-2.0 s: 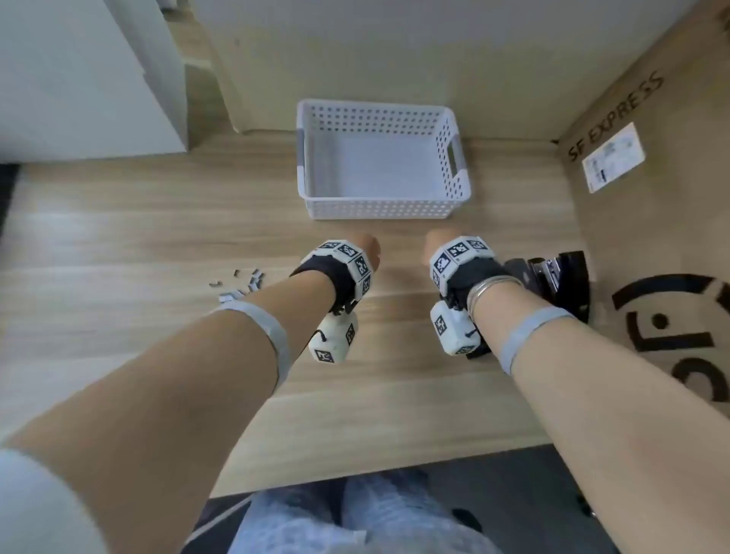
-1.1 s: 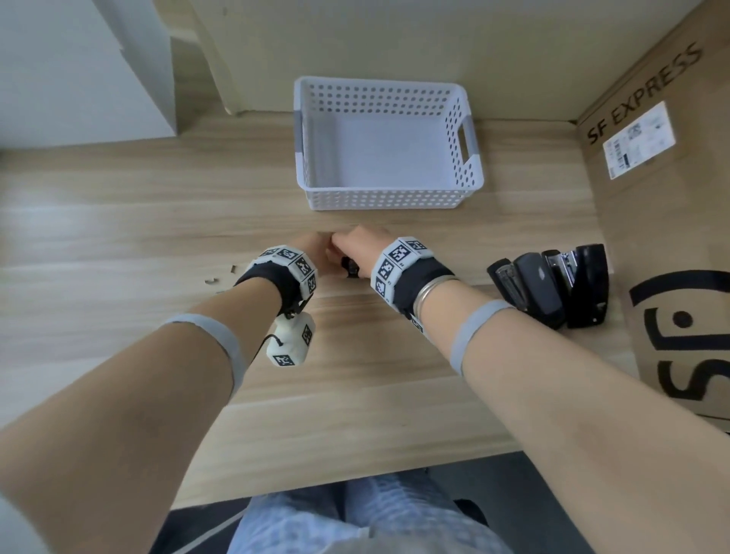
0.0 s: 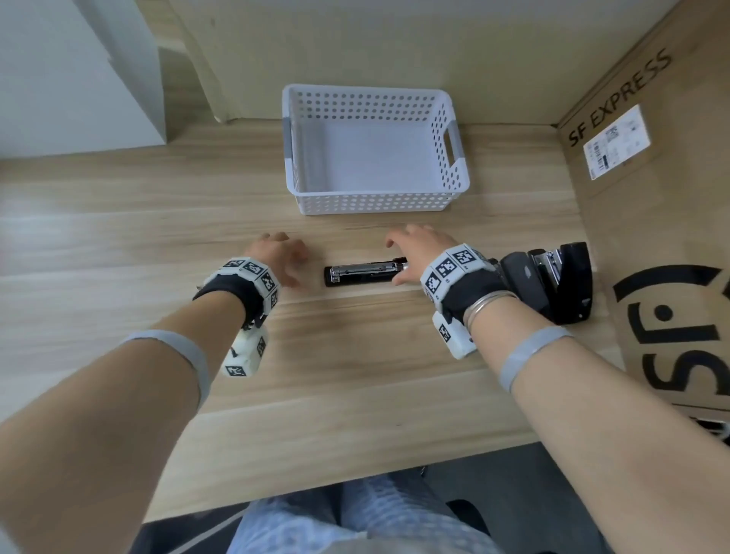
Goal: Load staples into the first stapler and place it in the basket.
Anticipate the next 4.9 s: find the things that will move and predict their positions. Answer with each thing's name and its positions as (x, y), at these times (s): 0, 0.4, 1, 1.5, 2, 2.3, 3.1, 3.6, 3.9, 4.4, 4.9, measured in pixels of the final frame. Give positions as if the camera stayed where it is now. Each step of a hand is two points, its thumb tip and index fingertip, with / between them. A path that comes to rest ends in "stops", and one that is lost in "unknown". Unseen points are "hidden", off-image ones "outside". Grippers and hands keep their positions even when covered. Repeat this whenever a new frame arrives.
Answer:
staple strip: hidden hidden (340, 256) (345, 270) (356, 269) hidden hidden hidden hidden hidden hidden
staple strip: hidden hidden hidden hidden hidden hidden (334, 260) (346, 269) (343, 271) (353, 267) (361, 268)
left hand: (300, 286)/(304, 255) (296, 269)/(299, 261) (347, 262)/(340, 253) (339, 276)/(336, 264) (335, 276)/(334, 265) (253, 270)/(258, 249) (333, 268)/(326, 258) (343, 279)/(336, 265) (339, 278)/(333, 266) (346, 271)/(350, 265) (352, 269)/(358, 266)
right hand: (393, 283)/(390, 246) (364, 266)/(365, 249) (341, 263)/(343, 259) (343, 272)/(348, 266) (371, 262)/(368, 253) (365, 251)/(357, 251) (335, 263)/(329, 258) (350, 265)/(349, 264) (351, 262)/(352, 267) (357, 261)/(356, 263) (366, 257)/(365, 258)

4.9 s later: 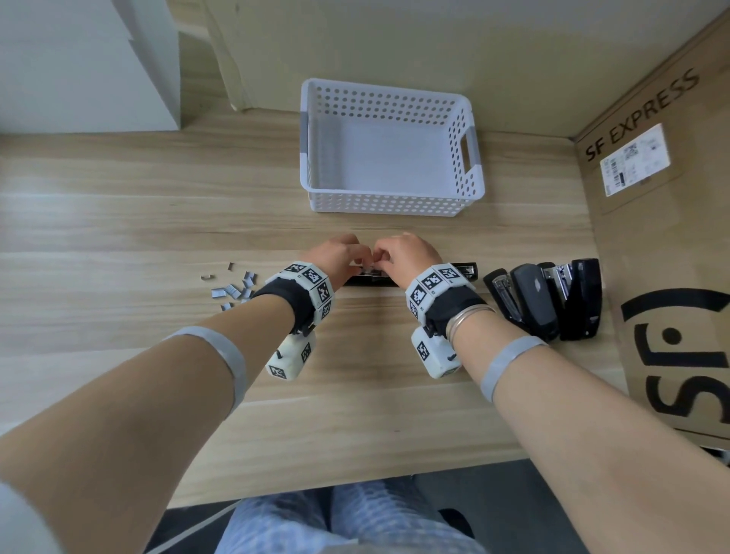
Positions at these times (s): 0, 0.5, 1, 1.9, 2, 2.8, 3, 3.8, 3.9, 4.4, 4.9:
left hand: (359, 269)/(366, 266) (354, 269)/(364, 271) (359, 269)/(369, 266) (352, 278)/(365, 272) (352, 276)/(370, 270) (361, 266)/(358, 256) (358, 272)/(356, 260) (354, 279)/(351, 268) (354, 279)/(351, 268) (310, 264)/(313, 254) (266, 282)/(271, 271)
right hand: (374, 258)/(373, 259) (375, 265)/(375, 265) (373, 266)/(372, 265) (374, 271)/(370, 261) (375, 271)/(370, 262) (363, 273)/(362, 262) (363, 272)/(360, 264) (365, 275)/(371, 273) (362, 268)/(365, 267) (371, 260)/(370, 245) (358, 264)/(353, 253)

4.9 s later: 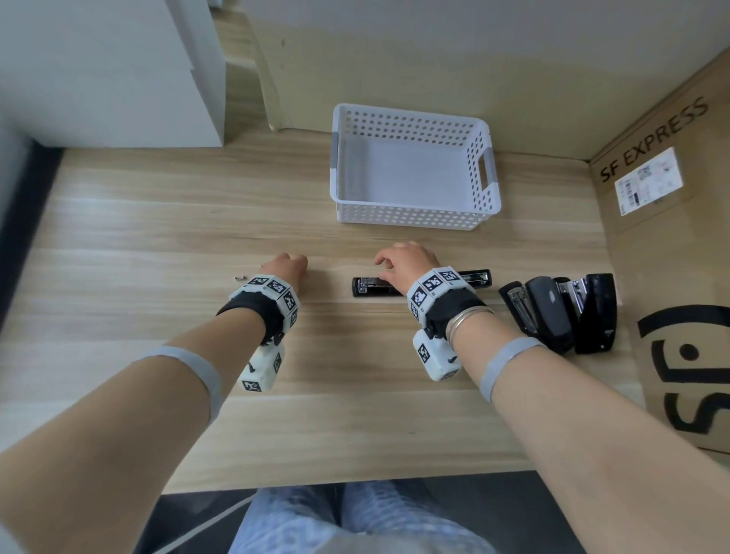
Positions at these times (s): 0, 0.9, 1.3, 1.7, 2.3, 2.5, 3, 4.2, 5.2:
staple strip: hidden (362, 256) (378, 271) (379, 281) hidden hidden hidden hidden hidden
staple strip: hidden hidden hidden hidden hidden (324, 283) hidden (378, 281) hidden
staple strip: hidden hidden hidden hidden hidden hidden (346, 301) (346, 301) (362, 272)
left hand: (293, 284)/(298, 274) (357, 257)/(364, 248) (368, 275)/(366, 262) (365, 285)/(364, 274) (334, 278)/(345, 264) (315, 281)/(325, 273) (328, 280)/(328, 273) (363, 284)/(363, 274) (359, 274)/(354, 269)
right hand: (379, 270)/(375, 260) (359, 272)/(360, 258) (379, 270)/(374, 268) (383, 276)/(383, 276) (396, 274)/(390, 266) (396, 267)/(385, 263) (391, 269)/(381, 266) (380, 280)/(380, 273) (366, 274)/(365, 265)

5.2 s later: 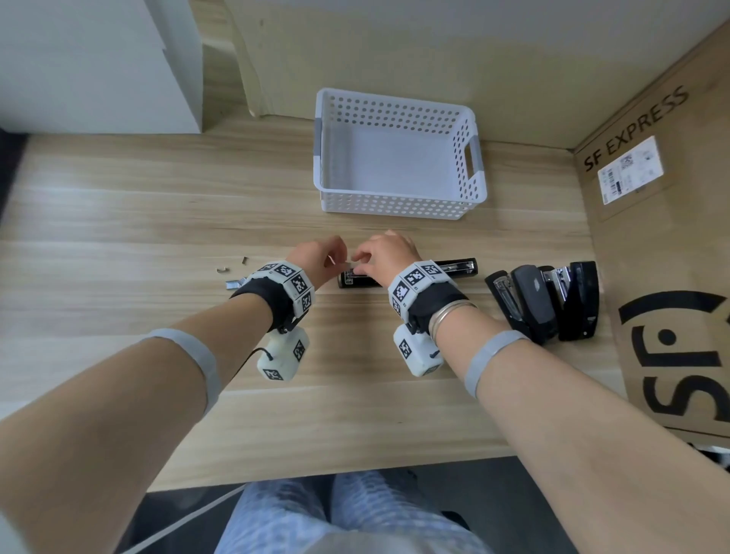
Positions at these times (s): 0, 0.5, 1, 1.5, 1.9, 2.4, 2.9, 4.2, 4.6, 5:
staple strip: (348, 263) (363, 272) (368, 266) (359, 258) (357, 274) (356, 274) hidden hidden hidden hidden
short staple strip: (224, 270) (224, 270) (224, 270) (224, 270) (224, 270) (224, 270) hidden (356, 266) (353, 275) (351, 272)
left hand: (345, 264)/(340, 259) (354, 272)/(361, 266) (364, 262)/(360, 261) (355, 261)/(354, 261) (348, 278)/(345, 267) (349, 278)/(346, 267) (238, 269)/(252, 251) (344, 266)/(346, 260) (330, 276)/(345, 269) (330, 276)/(346, 267)
right hand: (352, 264)/(351, 256) (378, 252)/(368, 256) (377, 255)/(369, 255) (359, 263)/(357, 256) (361, 272)/(357, 273) (365, 267)/(360, 259) (355, 254)/(346, 249) (356, 266)/(353, 262) (352, 274)/(351, 272) (350, 267)/(348, 266)

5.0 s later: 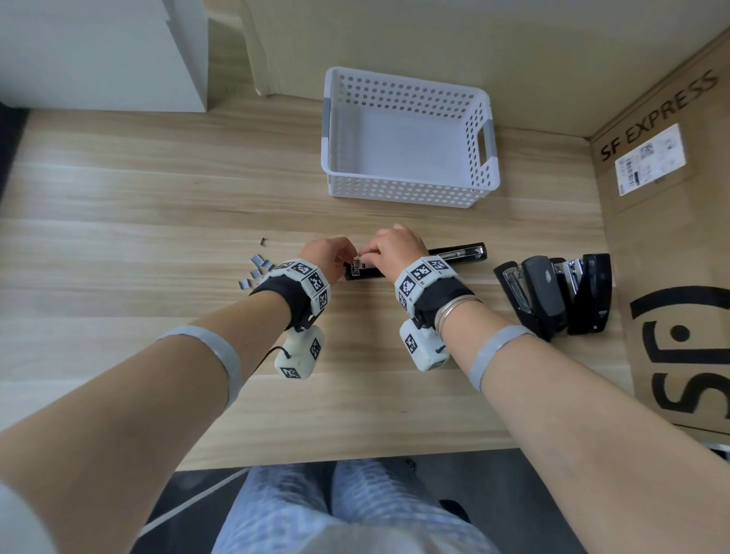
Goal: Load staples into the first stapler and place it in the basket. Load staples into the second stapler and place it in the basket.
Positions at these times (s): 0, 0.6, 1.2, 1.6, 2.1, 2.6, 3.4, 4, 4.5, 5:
slim black stapler: (391, 265) (396, 265) (395, 263) (403, 265) (385, 261) (367, 263) (384, 131) (348, 138) stops
left hand: (336, 263)/(352, 254) (357, 280)/(358, 256) (354, 277)/(356, 255) (355, 273)/(358, 256) (354, 272)/(354, 254) (355, 273)/(354, 253) (332, 127)/(340, 110) (327, 115)/(331, 112) (338, 108)/(346, 107) (404, 199)/(416, 205)
right hand: (357, 253)/(355, 253) (397, 233)/(393, 240) (360, 260)/(360, 245) (455, 277)/(443, 248) (385, 257)/(377, 241) (368, 272)/(359, 249) (368, 118)/(387, 116) (332, 130)/(360, 126) (375, 105)/(391, 105) (474, 208)/(471, 212)

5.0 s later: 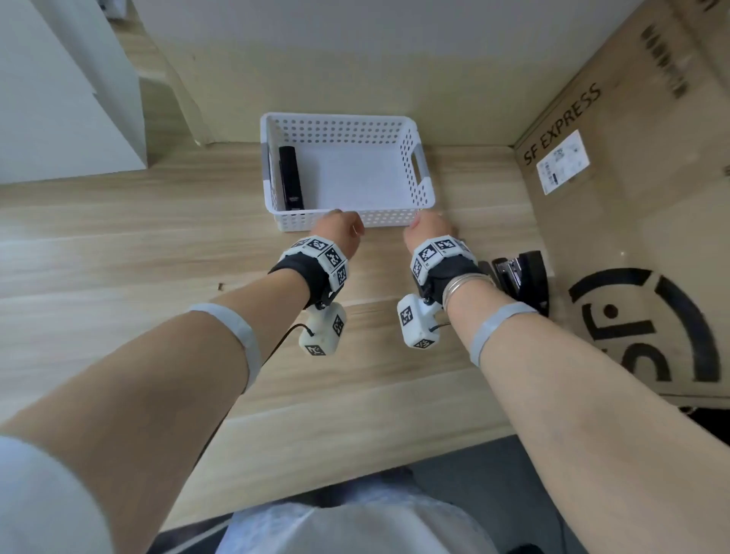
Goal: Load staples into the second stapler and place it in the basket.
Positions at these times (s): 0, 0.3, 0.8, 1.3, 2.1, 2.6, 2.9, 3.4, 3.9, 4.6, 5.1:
dark gray stapler: (487, 272) (486, 287) (404, 274) (326, 293) (385, 285) (374, 285) stops
staple strip: hidden hidden hidden hidden hidden hidden hidden (289, 278) (327, 280) (330, 287) (331, 289)
left hand: (347, 229)/(360, 231) (365, 263)/(377, 266) (360, 281)/(361, 260) (314, 303)/(309, 280) (314, 306)/(307, 282) (240, 296)/(262, 276) (223, 304)/(221, 293) (282, 276)/(285, 271) (319, 285)/(323, 270) (318, 287)/(318, 282) (321, 289)/(323, 282)
right hand: (413, 226)/(412, 229) (464, 281)/(471, 257) (406, 268)/(399, 240) (326, 294)/(304, 267) (438, 264)/(432, 256) (338, 266)/(338, 237) (319, 269)/(315, 256) (301, 271)/(317, 281) (332, 286)/(330, 282) stops

